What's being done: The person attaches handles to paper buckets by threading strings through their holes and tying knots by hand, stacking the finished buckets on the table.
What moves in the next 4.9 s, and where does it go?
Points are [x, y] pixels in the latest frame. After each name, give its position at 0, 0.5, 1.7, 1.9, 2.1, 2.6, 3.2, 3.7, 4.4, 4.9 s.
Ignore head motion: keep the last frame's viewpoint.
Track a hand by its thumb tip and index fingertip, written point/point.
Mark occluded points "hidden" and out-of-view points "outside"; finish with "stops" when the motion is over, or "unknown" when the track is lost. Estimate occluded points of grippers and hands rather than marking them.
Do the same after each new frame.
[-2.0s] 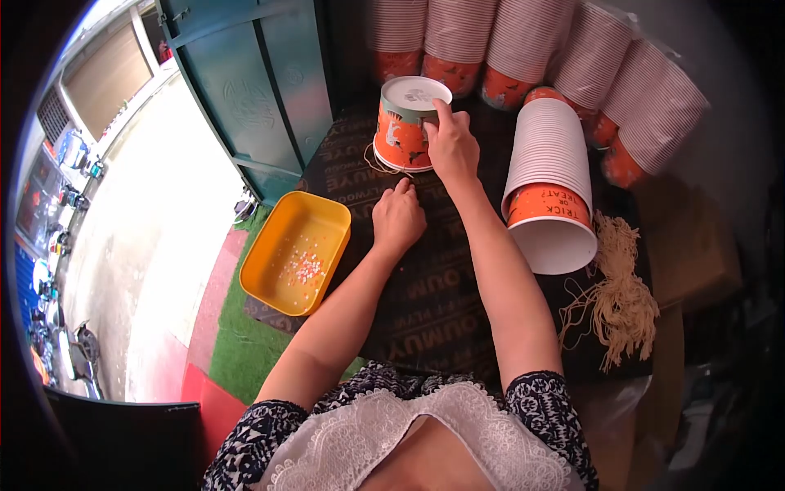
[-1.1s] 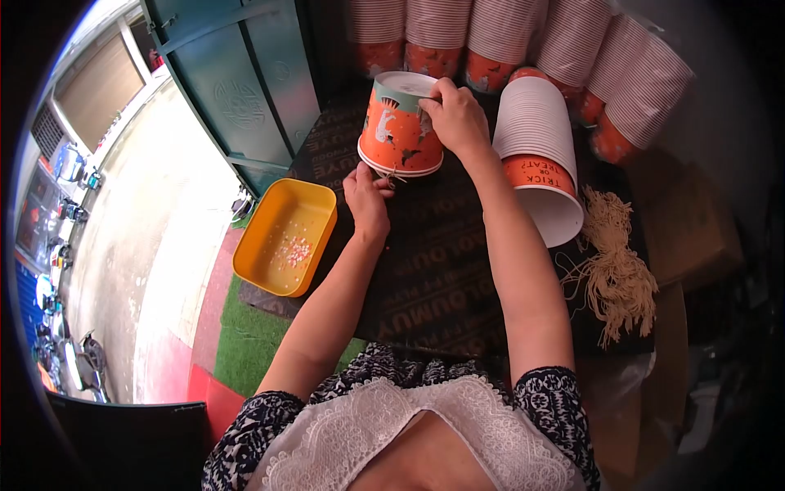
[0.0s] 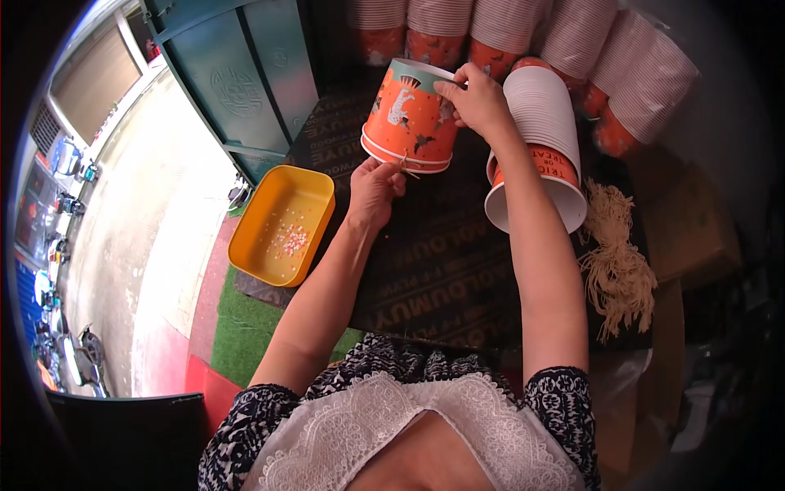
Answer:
left hand: [399, 159]/[396, 157] [396, 158]/[396, 156] [399, 161]/[396, 165] [399, 161]/[395, 166] [397, 160]/[395, 166] [396, 164]/[397, 172] [377, 161]/[374, 167] [374, 155]/[370, 156] [385, 155]/[381, 154] [492, 210]/[482, 194]
right hand: [433, 85]/[453, 86] [435, 156]/[438, 153] [429, 173]/[432, 176] [441, 126]/[446, 119] [428, 98]/[436, 77] [423, 93]/[433, 84] [416, 106]/[425, 102] [408, 108]/[417, 104] [451, 126]/[459, 101] [580, 226]/[585, 223]

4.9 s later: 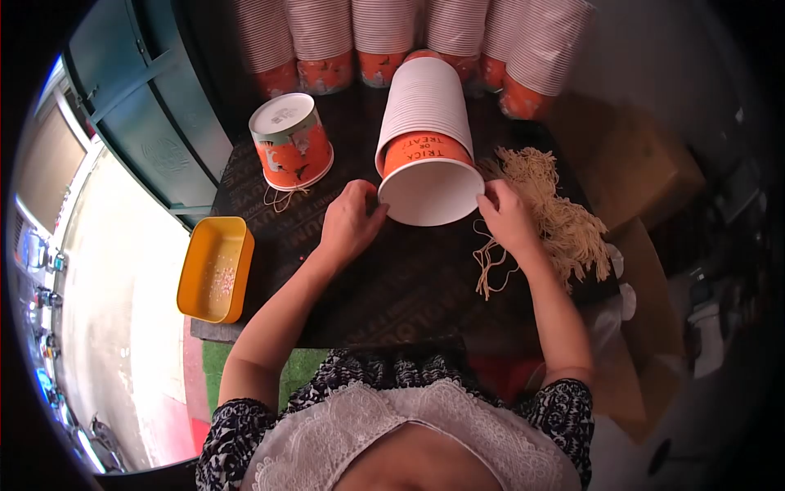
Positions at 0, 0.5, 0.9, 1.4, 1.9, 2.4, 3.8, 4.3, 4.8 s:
orange paper bucket: [430, 180] [401, 233] [344, 237] [343, 219] [343, 219] [343, 219] [343, 219] [340, 212] [337, 213]
beige handle string: hidden hidden [499, 243] [484, 256] [451, 258] [432, 273] [396, 246] [378, 238] [448, 253]
left hand: [383, 207]/[370, 195] [336, 216]/[332, 214] [297, 196]/[289, 204] [276, 169]/[275, 175] [400, 304]/[394, 300] [421, 286]/[420, 282] [327, 235]/[331, 232] [366, 241]/[379, 225] [364, 243]/[357, 245]
right hand: [481, 196]/[488, 191] [464, 251]/[476, 258] [519, 228]/[518, 227] [486, 230]/[488, 227] [464, 232]/[456, 243] [441, 262]/[440, 261] [401, 250]/[411, 255] [393, 243]/[398, 242] [383, 260]/[387, 256]

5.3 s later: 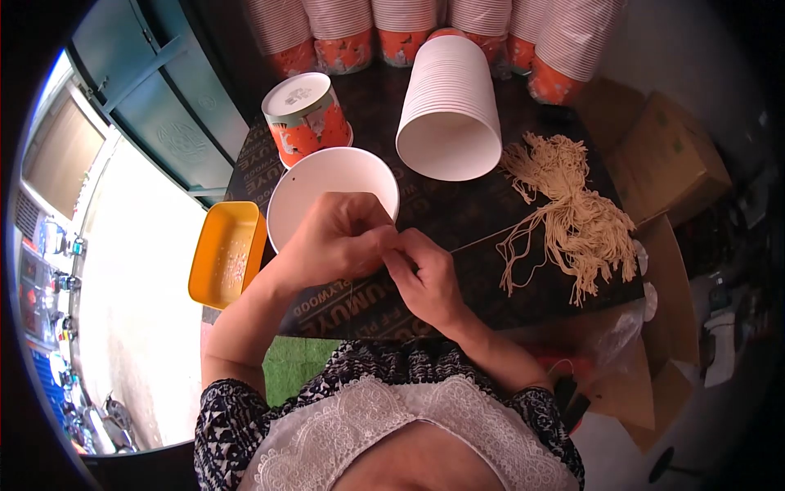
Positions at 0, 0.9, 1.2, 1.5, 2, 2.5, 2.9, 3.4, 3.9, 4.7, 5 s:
orange paper bucket: [334, 201] [342, 204] [344, 204] [345, 205] [344, 205] [351, 202] stops
beige handle string: [466, 247] [400, 206] [406, 208] [404, 203] [403, 209] [407, 213] [408, 204] [410, 199] [413, 199] [406, 217] [409, 215]
left hand: [393, 240]/[381, 247] [399, 222]/[393, 222] [393, 218]/[396, 209] [392, 217]/[394, 207] [396, 214]/[397, 210] [395, 216]/[394, 212] [394, 222]/[400, 208] [399, 217]/[390, 208] [399, 217]/[395, 207] [374, 201]/[369, 203] [382, 202]/[378, 197]
right hand: [388, 251]/[389, 247] [408, 201]/[402, 206] [425, 218]/[419, 208] [412, 223]/[412, 203] [406, 221]/[411, 215] [413, 223]/[414, 214] [419, 215]/[413, 200] [419, 208]/[411, 192] [415, 213]/[414, 205] [425, 234]/[427, 232] [426, 222]/[430, 218]

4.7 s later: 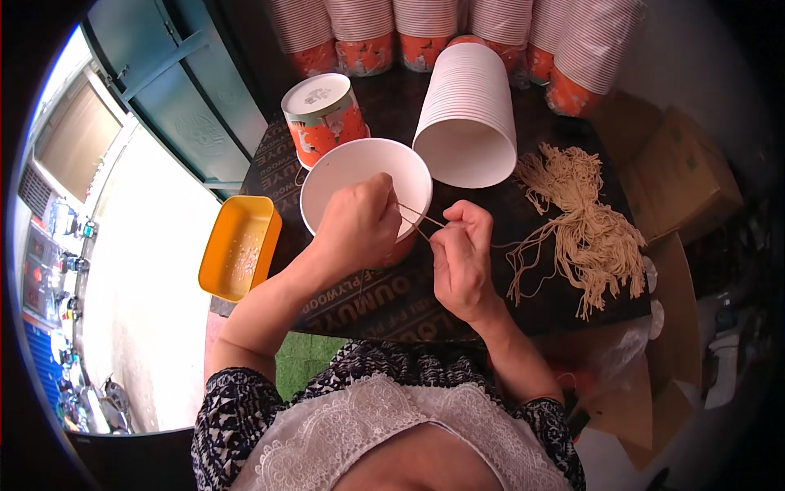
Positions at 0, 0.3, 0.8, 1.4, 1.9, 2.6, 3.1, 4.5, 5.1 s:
orange paper bucket: [367, 199] [367, 198] [372, 197] [370, 197] [371, 198] [373, 198] [371, 197] [360, 200] [374, 247]
beige handle string: [420, 221] [422, 220] [417, 221] [416, 218] [424, 217] [419, 214] [417, 221] [419, 211] [402, 191]
left hand: [388, 204]/[383, 206] [396, 206]/[393, 200] [398, 230]/[401, 224] [404, 225]/[401, 219] [407, 217]/[407, 212] [410, 208]/[409, 201] [405, 221]/[416, 213] [384, 181]/[393, 164] [326, 309]/[330, 293]
right hand: [437, 239]/[439, 237] [439, 227]/[442, 224] [424, 209]/[423, 209] [424, 205]/[424, 203] [431, 208]/[425, 210] [426, 217]/[420, 219] [426, 213]/[416, 220] [403, 253]/[402, 227] [426, 202]/[424, 205]

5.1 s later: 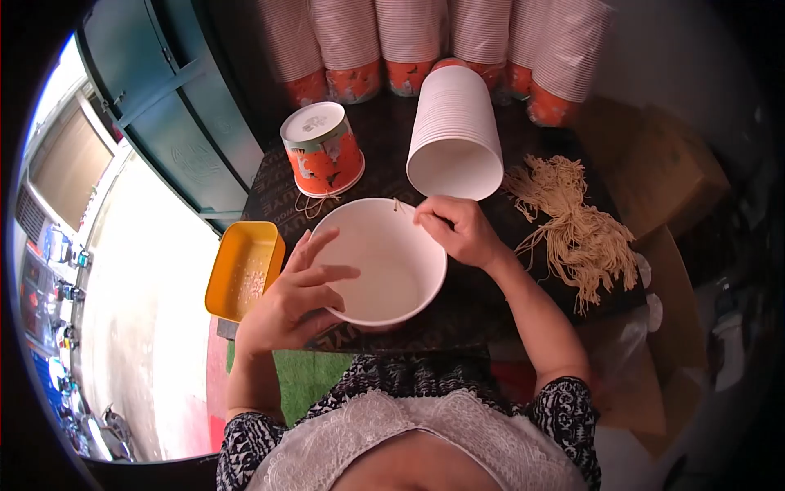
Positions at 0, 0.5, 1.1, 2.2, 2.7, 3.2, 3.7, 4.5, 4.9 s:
orange paper bucket: [379, 260] [344, 215] [348, 219] [348, 219] [348, 219] [348, 219] [350, 213] [369, 219] [360, 221]
beige handle string: [402, 206] [405, 191] [413, 200] [401, 245] [401, 231] [395, 217] [384, 197] [379, 233] [406, 242]
left hand: [338, 319]/[342, 304] [356, 261]/[354, 255] [447, 283]/[439, 255] [387, 314]/[385, 318] [343, 288]/[352, 296] [335, 289]/[343, 296] [337, 268]/[341, 248] [382, 292]/[389, 271] [387, 255]/[384, 249]
right hand: [424, 215]/[423, 218] [457, 189]/[448, 208] [486, 191]/[466, 222] [398, 309]/[396, 299] [394, 277]/[400, 279] [383, 261]/[393, 271] [378, 250]/[384, 254] [405, 258]/[408, 270] [403, 253]/[407, 263]

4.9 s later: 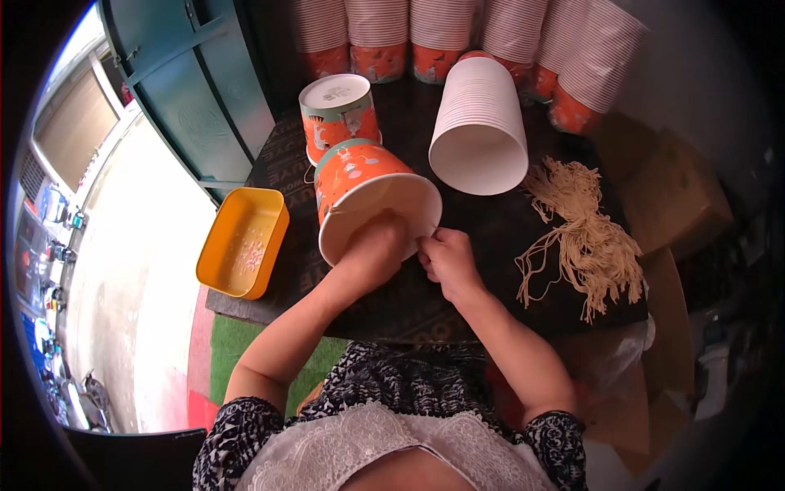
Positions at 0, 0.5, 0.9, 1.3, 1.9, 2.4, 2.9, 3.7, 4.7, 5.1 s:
orange paper bucket: [374, 200] [377, 199] [386, 194] [393, 191] stops
beige handle string: [423, 226] [417, 233] [386, 225] [400, 222] [405, 224] [401, 209] [388, 212] [378, 198] [377, 199] [385, 201]
left hand: [400, 239]/[397, 232] [408, 233]/[404, 234] [411, 234]/[405, 231] [421, 238]/[416, 235] [431, 235]/[425, 240] [435, 242]/[431, 244] [429, 240]/[425, 240] [435, 240]/[430, 244] [432, 238]/[429, 241] [429, 236]/[428, 240]
right hand: [418, 238]/[422, 248] [427, 237]/[436, 237] [434, 269]/[437, 267] [439, 249]/[443, 245] [457, 233]/[458, 238] [437, 220]/[442, 216] [537, 303]/[365, 285] [628, 456]/outside [503, 276]/[497, 240] [447, 245]/[444, 236]

